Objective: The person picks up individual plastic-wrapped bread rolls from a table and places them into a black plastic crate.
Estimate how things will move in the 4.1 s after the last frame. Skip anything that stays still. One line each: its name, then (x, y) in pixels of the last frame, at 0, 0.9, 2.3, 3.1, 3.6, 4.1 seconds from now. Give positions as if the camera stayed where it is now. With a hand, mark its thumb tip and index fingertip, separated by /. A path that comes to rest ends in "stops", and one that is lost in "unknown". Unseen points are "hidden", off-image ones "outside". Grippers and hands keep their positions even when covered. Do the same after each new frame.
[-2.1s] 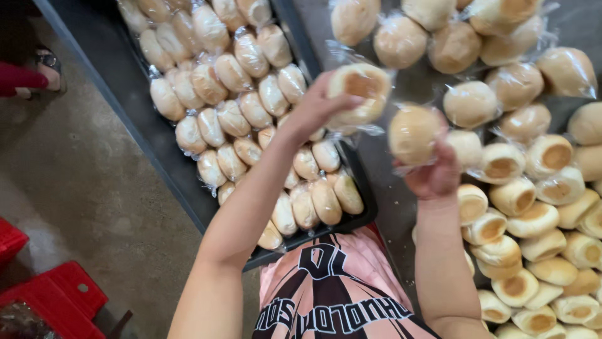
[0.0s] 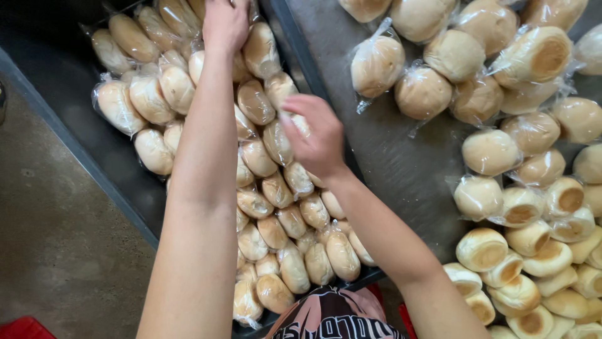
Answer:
wrapped bread roll: (377, 66) (385, 132) (228, 209) (191, 69) (169, 70) hidden
wrapped bread roll: (422, 92) (451, 145) (406, 222) (216, 58) (198, 59) hidden
wrapped bread roll: (476, 98) (476, 98) (476, 98) (476, 98) (476, 98) (413, 102)
wrapped bread roll: (490, 152) (490, 152) (490, 152) (490, 152) (490, 152) (482, 177)
right hand: (292, 118)/(290, 108) (428, 176)/(479, 163) (453, 254)/(405, 190) (211, 75)/(206, 47) (295, 214)/(292, 205) (481, 191)/(507, 183)

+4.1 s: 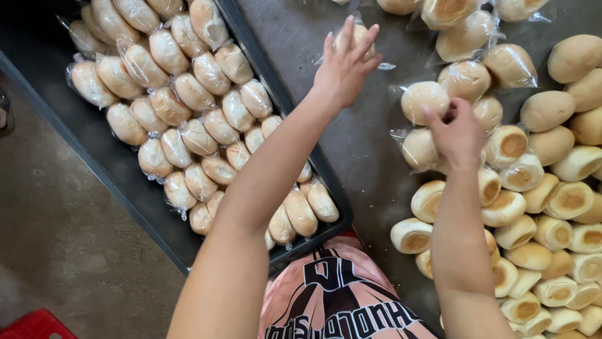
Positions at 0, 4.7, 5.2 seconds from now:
wrapped bread roll: hidden (250, 147) (81, 64)
left hand: (353, 78)/(385, 50) (59, 37)/(50, 37) (97, 68)/(59, 51)
right hand: (425, 113)/(449, 104) (265, 116)/(230, 118) (78, 61)/(61, 88)

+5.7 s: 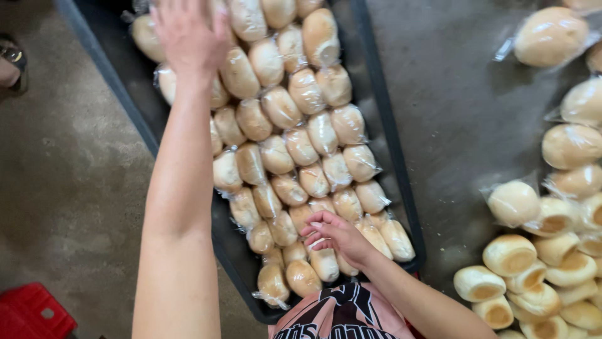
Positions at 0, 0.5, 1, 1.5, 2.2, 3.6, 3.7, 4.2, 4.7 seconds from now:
wrapped bread roll: (514, 203) (514, 203) (514, 203) (513, 201) (380, 207) (400, 227) stops
wrapped bread roll: (553, 217) (553, 217) (557, 208) (540, 208) (521, 326) (358, 214) (358, 214) (373, 224) (373, 224)
wrapped bread roll: hidden outside outside outside outside outside (568, 126) (454, 224) (314, 220)
wrapped bread roll: (572, 146) (572, 146) (572, 146) (572, 146) (572, 146) (572, 146) (527, 150) (600, 247) (413, 282)
left hand: (224, 11)/outside (256, 60)/(213, 37) (372, 122)/(373, 102) (480, 205)/(511, 176) (378, 189)/(355, 168) (380, 206)/(360, 185) (379, 206)/(360, 187) (445, 236)/(464, 211) (330, 223)/(290, 200)
right hand: (318, 222)/(308, 221) (379, 231)/(369, 220) (539, 199)/(568, 195) (516, 205)/(550, 186) (538, 325)/(533, 272) (601, 119)/outside (553, 131)/(585, 111) (596, 242)/outside (430, 269)/(421, 229)

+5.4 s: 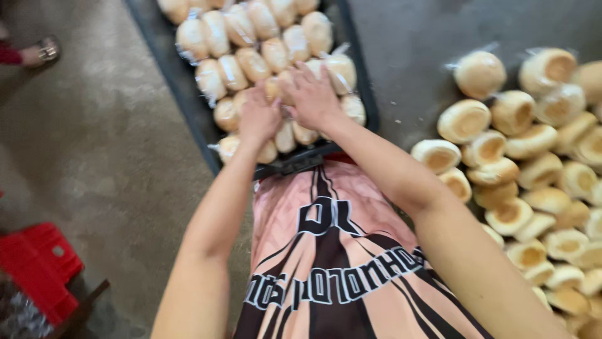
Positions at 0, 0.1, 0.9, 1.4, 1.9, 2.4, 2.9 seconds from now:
wrapped bread roll: (256, 98) (272, 97) (279, 100) stops
wrapped bread roll: (285, 88) (301, 89) stops
wrapped bread roll: (480, 73) (480, 73) (447, 55) (208, 76) (259, 114) (231, 112) (231, 112)
wrapped bread roll: (547, 71) (547, 71) (566, 61) (319, 62) (275, 110) (253, 106) (253, 106)
left hand: (281, 100)/(261, 79) (285, 101)/(262, 82) (455, 68)/(470, 48) (217, 77)/(193, 54) (251, 124)/(239, 99) (210, 178)/(188, 167) (213, 207)/(194, 201)
right hand: (286, 107)/(283, 81) (320, 94)/(321, 71) (526, 74)/(561, 50) (322, 63)/(326, 33) (279, 130)/(274, 110) (333, 146)/(332, 140) (328, 158)/(329, 156)

